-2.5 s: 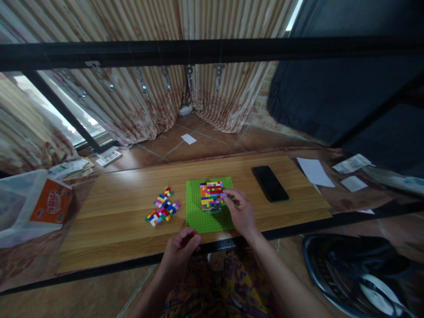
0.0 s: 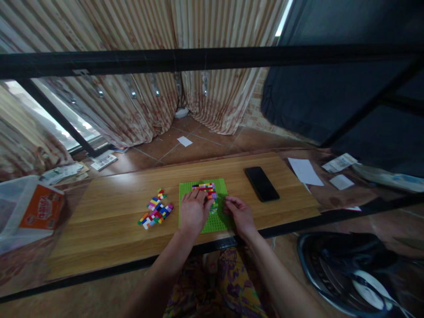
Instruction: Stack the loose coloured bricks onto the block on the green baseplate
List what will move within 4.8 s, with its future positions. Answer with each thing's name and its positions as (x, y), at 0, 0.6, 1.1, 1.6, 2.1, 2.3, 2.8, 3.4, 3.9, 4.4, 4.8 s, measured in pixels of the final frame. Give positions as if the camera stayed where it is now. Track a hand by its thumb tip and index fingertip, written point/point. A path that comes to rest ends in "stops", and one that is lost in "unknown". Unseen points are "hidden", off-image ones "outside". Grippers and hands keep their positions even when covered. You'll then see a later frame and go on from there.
orange brick: hidden hidden hidden hidden hidden hidden hidden hidden (195, 245) (197, 234) (198, 195)
orange brick: hidden hidden hidden hidden hidden hidden hidden hidden hidden (190, 244) (179, 238)
left hand: (211, 199)/(208, 197) (208, 200)/(209, 192) (208, 202)/(208, 189) (180, 217)/(180, 204) (138, 231)/(136, 217) (138, 230)/(139, 215) (145, 229)/(145, 219) (196, 248)/(198, 247) (197, 250)/(198, 249) (192, 248)/(193, 248) (180, 240)/(180, 241)
right hand: (226, 201)/(226, 199) (214, 191)/(214, 189) (209, 193)/(212, 188) (209, 194)/(212, 191) (222, 194)/(220, 193) (229, 195)/(225, 194) (225, 198)/(224, 196) (195, 243)/(195, 242) (196, 243)/(196, 247) (199, 234)/(198, 234) (201, 195)/(200, 195)

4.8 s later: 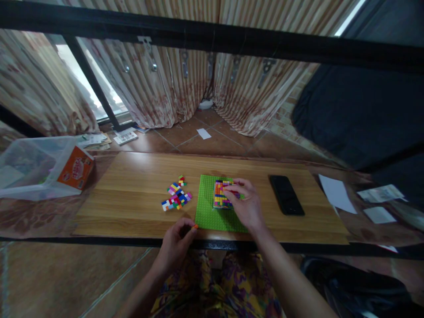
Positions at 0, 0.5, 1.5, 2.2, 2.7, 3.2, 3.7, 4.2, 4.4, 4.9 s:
orange brick: (196, 227) (196, 227) (205, 223) (217, 217) (216, 186) (216, 185) (217, 184) hidden hidden hidden
yellow brick: hidden hidden (202, 225) (199, 225) (192, 224) (191, 223) (191, 224) (206, 227) (208, 227) (214, 220)
left hand: (198, 229)/(196, 231) (197, 230)/(196, 230) (203, 230)/(200, 221) (198, 230)/(201, 222) (192, 227)/(194, 222) (191, 226)/(194, 222) (192, 228)/(194, 223) (208, 233)/(206, 222) (209, 233)/(207, 222) (206, 230)/(207, 218)
right hand: (226, 191)/(225, 190) (220, 188)/(219, 187) (214, 219)/(210, 216) (219, 218)/(217, 219) (219, 188)/(217, 188) (217, 186)/(219, 185) (217, 187)/(220, 184) (210, 228)/(206, 225) (211, 228)/(207, 229) (214, 219)/(213, 220)

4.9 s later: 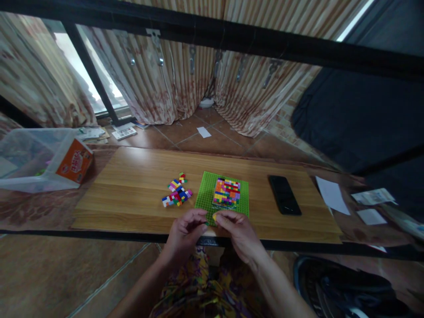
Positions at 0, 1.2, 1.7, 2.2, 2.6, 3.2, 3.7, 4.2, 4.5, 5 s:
yellow brick: (215, 216) (222, 188) hidden hidden hidden hidden hidden hidden hidden hidden
left hand: (207, 227)/(208, 215) (196, 221)/(197, 218) (215, 189)/(220, 188) (220, 190)/(222, 187) (221, 190)/(220, 184) (220, 186)/(219, 184) (221, 186)/(219, 184) (221, 185)/(219, 183) (220, 186)/(219, 184) (205, 190)/(207, 189)
right hand: (215, 216)/(213, 217) (221, 188)/(224, 186) (234, 189)/(235, 186) (241, 195)/(240, 195) (241, 195)/(240, 194) (241, 195)/(238, 194) (240, 196)/(237, 195) (239, 196)/(236, 195) (238, 197)/(236, 196) (237, 193)/(234, 191)

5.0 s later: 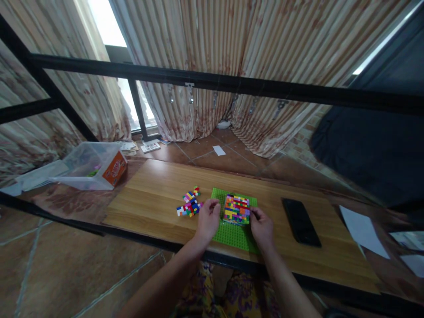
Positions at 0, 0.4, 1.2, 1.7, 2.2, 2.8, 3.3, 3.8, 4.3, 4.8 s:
lime green brick: hidden hidden (221, 209) (237, 224) (240, 239) (252, 226) (239, 206) (238, 206) hidden hidden
red brick: hidden hidden hidden hidden (240, 244) (214, 225) (209, 221) (212, 225) (215, 229) (219, 234)
left hand: (217, 203)/(220, 203) (198, 188)/(198, 185) (223, 210)/(223, 207) (237, 228)/(234, 219) (241, 241)/(237, 235) (215, 228)/(216, 226) (208, 224)/(211, 223) (208, 224)/(210, 223) (208, 224)/(210, 223) (219, 238)/(222, 228)
right hand: (249, 210)/(246, 209) (249, 212)/(246, 211) (251, 211)/(247, 210) (242, 228)/(241, 221) (244, 240)/(240, 236) (252, 227)/(251, 226) (240, 208)/(239, 207) (241, 208)/(240, 206) (241, 207)/(240, 205) (237, 233)/(233, 227)

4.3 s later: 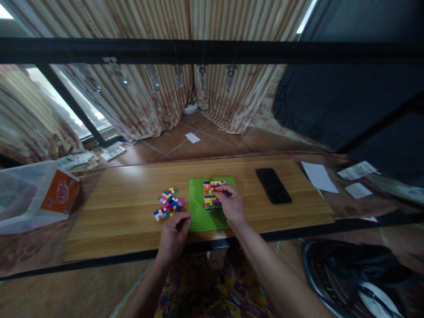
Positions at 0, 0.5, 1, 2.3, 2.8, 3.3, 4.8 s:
red brick: (197, 223) (202, 227) (207, 229) (217, 193) (218, 193) hidden hidden
left hand: (189, 220)/(192, 218) (203, 231)/(204, 220) (207, 233)/(208, 218) (188, 224)/(192, 223) (192, 217)/(194, 212) (209, 197)/(213, 192) (190, 207)/(192, 201)
right hand: (218, 192)/(217, 190) (217, 221)/(212, 216) (209, 231)/(205, 231) (219, 195)/(219, 194) (218, 194)/(219, 193) (231, 198)/(230, 198) (214, 193)/(224, 184)

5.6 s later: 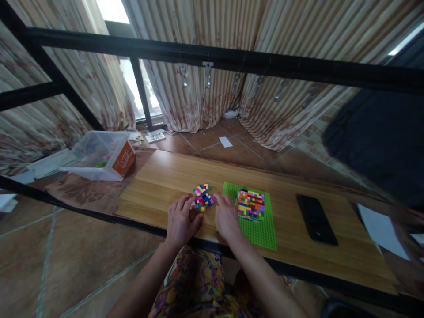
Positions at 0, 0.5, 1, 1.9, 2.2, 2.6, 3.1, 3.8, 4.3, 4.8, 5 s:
magenta brick: (213, 200) (213, 200) (220, 233) (238, 232) (252, 214) (247, 199) (247, 201) hidden hidden hidden hidden
magenta brick: hidden hidden hidden (235, 232) (222, 221) (219, 221) (219, 222) (229, 210) (243, 199) stops
left hand: (199, 214)/(196, 199) (194, 207)/(192, 197) (220, 230)/(219, 239) (235, 232)/(234, 234) (224, 225)/(225, 222) (220, 224)/(221, 225) (221, 224)/(220, 225) (230, 211)/(232, 210) (243, 201)/(246, 200) stops
right hand: (219, 206)/(211, 197) (215, 203)/(208, 201) (222, 236)/(218, 224) (241, 230)/(235, 231) (255, 217)/(250, 215) (249, 201)/(246, 202) (251, 200)/(250, 198) (258, 206)/(257, 207) (260, 204)/(264, 198) (252, 198)/(260, 191) (251, 198)/(259, 190)

